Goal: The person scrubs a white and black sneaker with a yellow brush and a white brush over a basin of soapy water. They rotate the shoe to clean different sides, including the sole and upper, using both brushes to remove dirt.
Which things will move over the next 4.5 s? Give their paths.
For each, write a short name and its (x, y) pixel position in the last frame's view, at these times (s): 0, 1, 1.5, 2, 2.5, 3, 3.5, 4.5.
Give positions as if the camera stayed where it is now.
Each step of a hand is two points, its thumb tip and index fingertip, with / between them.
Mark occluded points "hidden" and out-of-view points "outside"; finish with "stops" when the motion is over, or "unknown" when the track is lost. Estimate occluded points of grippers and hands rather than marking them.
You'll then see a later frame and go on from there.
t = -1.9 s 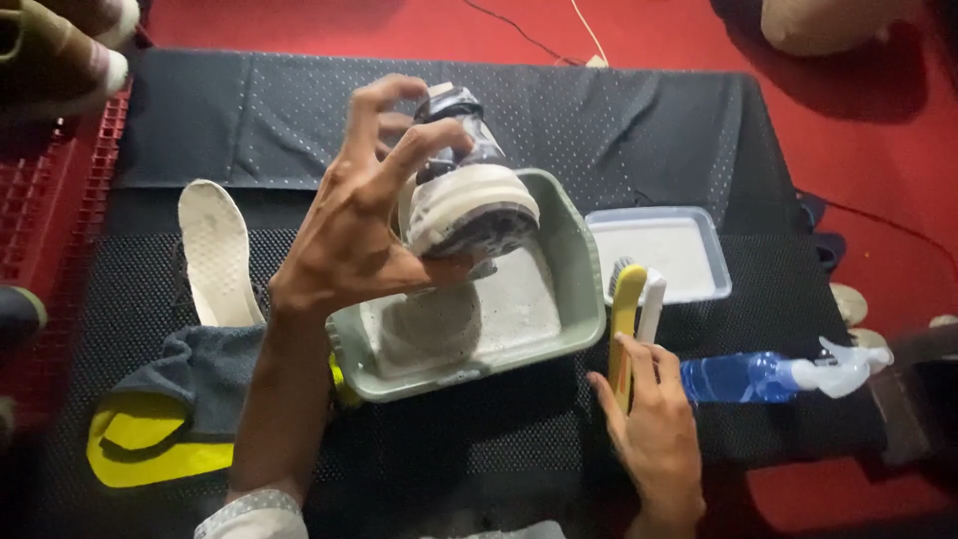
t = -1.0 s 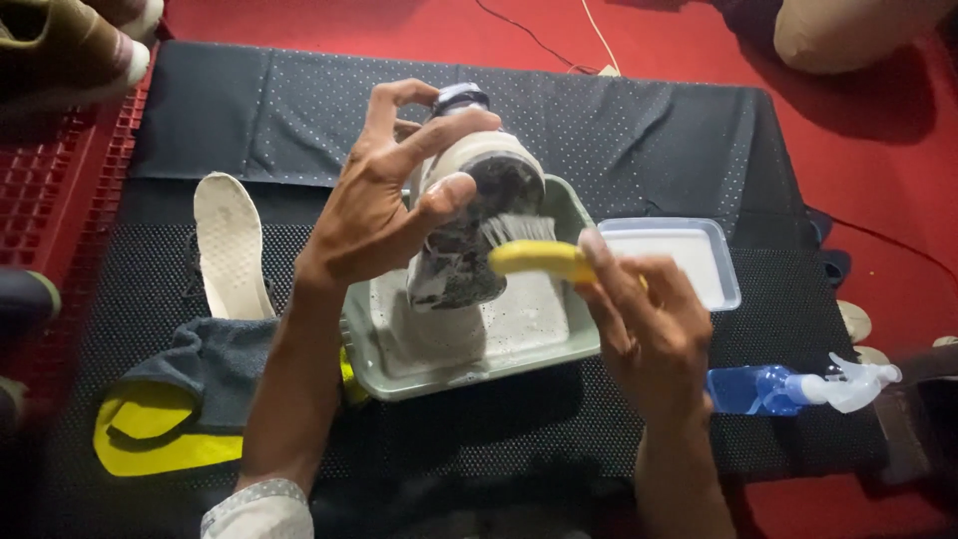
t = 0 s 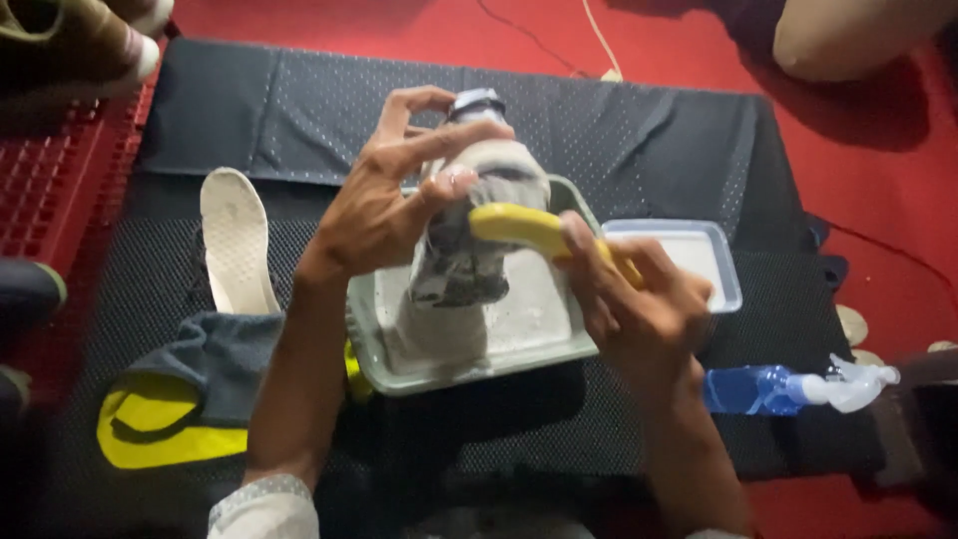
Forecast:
yellow brush: (542, 232) (492, 309) (481, 307) (487, 316) (510, 280) (511, 278) (469, 309) (511, 319)
left hand: (460, 178)/(501, 141) (456, 161)/(489, 123) (464, 152)/(491, 106) (455, 146)/(488, 103) (449, 148)/(485, 111) (459, 150)/(492, 112) (446, 139)/(475, 102) (459, 148)/(487, 108)
right hand: (563, 251)/(573, 222) (522, 323)/(499, 296) (524, 310)/(493, 301) (506, 326)/(491, 308) (536, 295)/(550, 283) (526, 292)/(552, 281) (490, 322)/(488, 297) (518, 326)/(541, 320)

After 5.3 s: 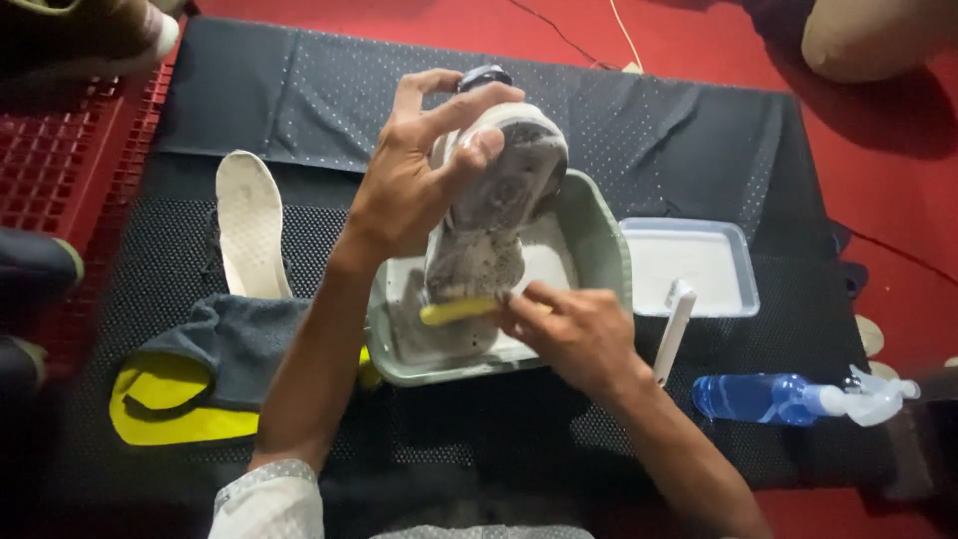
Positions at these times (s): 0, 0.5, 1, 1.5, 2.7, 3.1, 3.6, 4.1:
white and black sneaker: (491, 192) (491, 192) (491, 193) (491, 194) (490, 194) (492, 195) (486, 196) (476, 203)
yellow brush: (476, 307) (505, 313) (515, 304) (525, 280) (538, 267) (540, 271) (572, 256) (588, 243)
left hand: (490, 142)/(515, 100) (491, 144)/(517, 102) (493, 144)/(522, 106) (491, 143)/(521, 108) (486, 155)/(516, 116) (487, 154)/(521, 118) (483, 158)/(523, 127) (472, 160)/(518, 128)
right hand: (494, 323)/(502, 296) (513, 320)/(540, 310) (525, 316)/(545, 305) (538, 301)/(553, 277) (544, 294)/(557, 249) (548, 296)/(558, 260) (583, 281)/(596, 255) (601, 267)/(621, 233)

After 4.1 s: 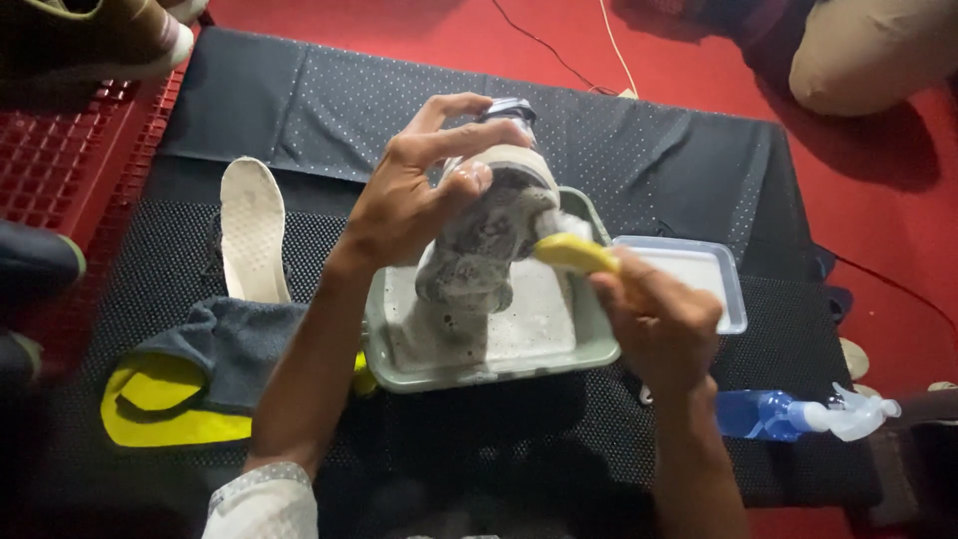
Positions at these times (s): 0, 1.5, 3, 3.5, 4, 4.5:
yellow brush: (587, 256) (588, 248) (496, 288) (498, 306) (485, 322) (576, 238)
left hand: (484, 173)/(526, 146) (502, 173)/(545, 155) (479, 173)/(526, 149) (494, 185)/(524, 148) (499, 188)/(533, 151) (492, 180)/(525, 150)
right hand: (600, 280)/(619, 248) (616, 280)/(607, 280) (510, 318)/(526, 289) (509, 321)/(531, 308) (496, 340)/(509, 309) (591, 266)/(605, 263)

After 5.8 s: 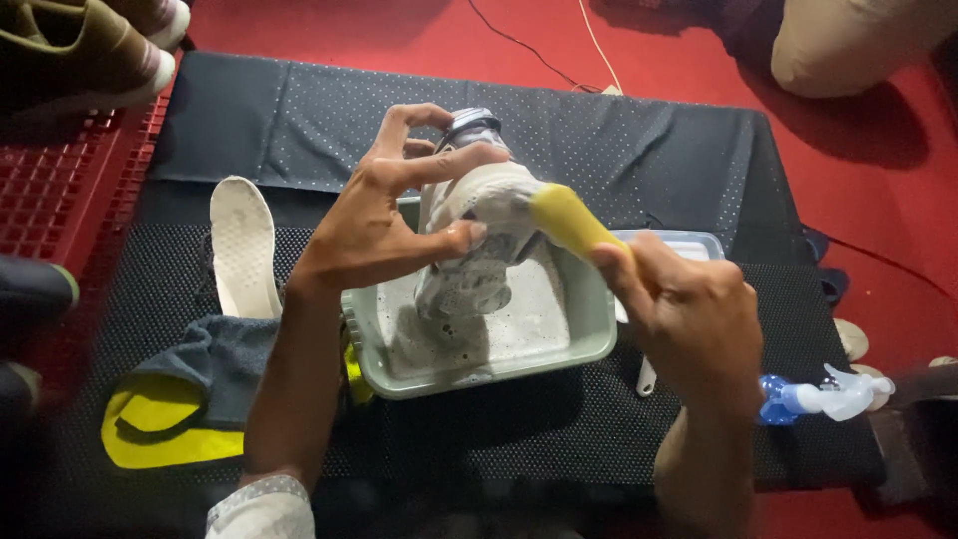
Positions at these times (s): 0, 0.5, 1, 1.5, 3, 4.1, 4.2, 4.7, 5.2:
yellow brush: (585, 232) (581, 249) (523, 283) (502, 295) (552, 250) (514, 297) (508, 314) (477, 322) (468, 322)
left hand: (473, 234)/(500, 163) (470, 228)/(490, 159) (464, 202)/(495, 158) (448, 198)/(488, 150) (458, 196)/(493, 151) (463, 187)/(493, 139) (458, 189)/(491, 144) (454, 179)/(487, 135) (476, 177)/(492, 132)
right hand: (603, 257)/(638, 286) (597, 274)/(639, 302) (535, 312)/(541, 280) (517, 318)/(525, 292) (568, 276)/(581, 246) (526, 322)/(537, 289) (520, 337)/(532, 315) (494, 341)/(500, 319) (485, 338)/(489, 313)

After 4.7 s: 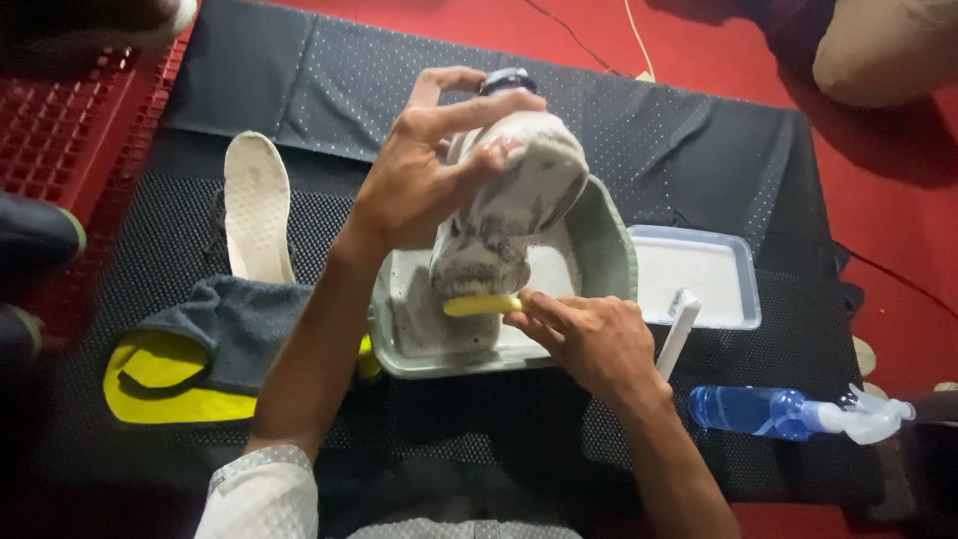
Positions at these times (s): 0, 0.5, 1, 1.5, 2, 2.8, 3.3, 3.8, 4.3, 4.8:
yellow brush: (495, 304) (487, 303) (491, 322) (503, 315) (528, 313) (542, 285) (560, 257) (564, 268) (543, 283) (513, 310)
left hand: (502, 151)/(534, 107) (521, 151)/(539, 105) (531, 150)/(548, 104) (525, 157)/(546, 111) (512, 147)/(545, 103) (505, 140)/(546, 108) (516, 147)/(551, 107) (522, 154)/(554, 111) (515, 158)/(555, 120) (520, 139)/(546, 100)
right hand: (511, 325)/(519, 303) (503, 322)/(509, 296) (496, 333)/(526, 321) (512, 328)/(541, 326) (534, 329)/(566, 326) (553, 306)/(575, 299) (572, 283)/(608, 277) (578, 296)/(590, 266) (556, 303)/(562, 273) (523, 324)/(548, 316)

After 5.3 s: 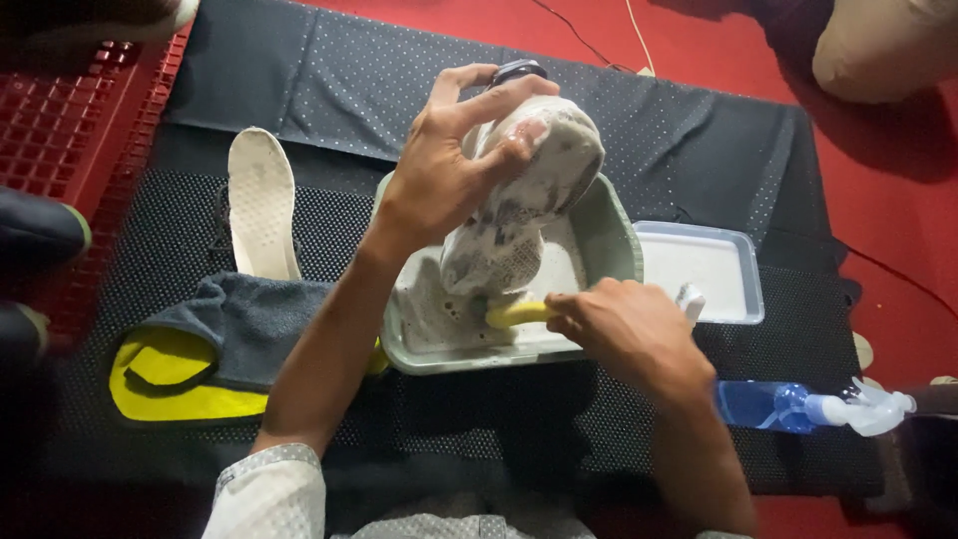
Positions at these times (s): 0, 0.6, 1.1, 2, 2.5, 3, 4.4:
yellow brush: (536, 311) (552, 311) (499, 308) (515, 294) (526, 270) (539, 258) (606, 202)
left hand: (536, 134)/(553, 92) (525, 130)/(542, 87) (527, 130)/(545, 87) (527, 124)/(545, 82) (520, 124)/(545, 87) (520, 131)/(546, 88) (489, 130)/(538, 98)
right hand: (554, 326)/(562, 318) (572, 323)/(588, 325) (506, 326)/(521, 306) (534, 312)/(533, 289) (548, 292)/(546, 269) (553, 284)/(551, 250) (633, 223)/(645, 205)

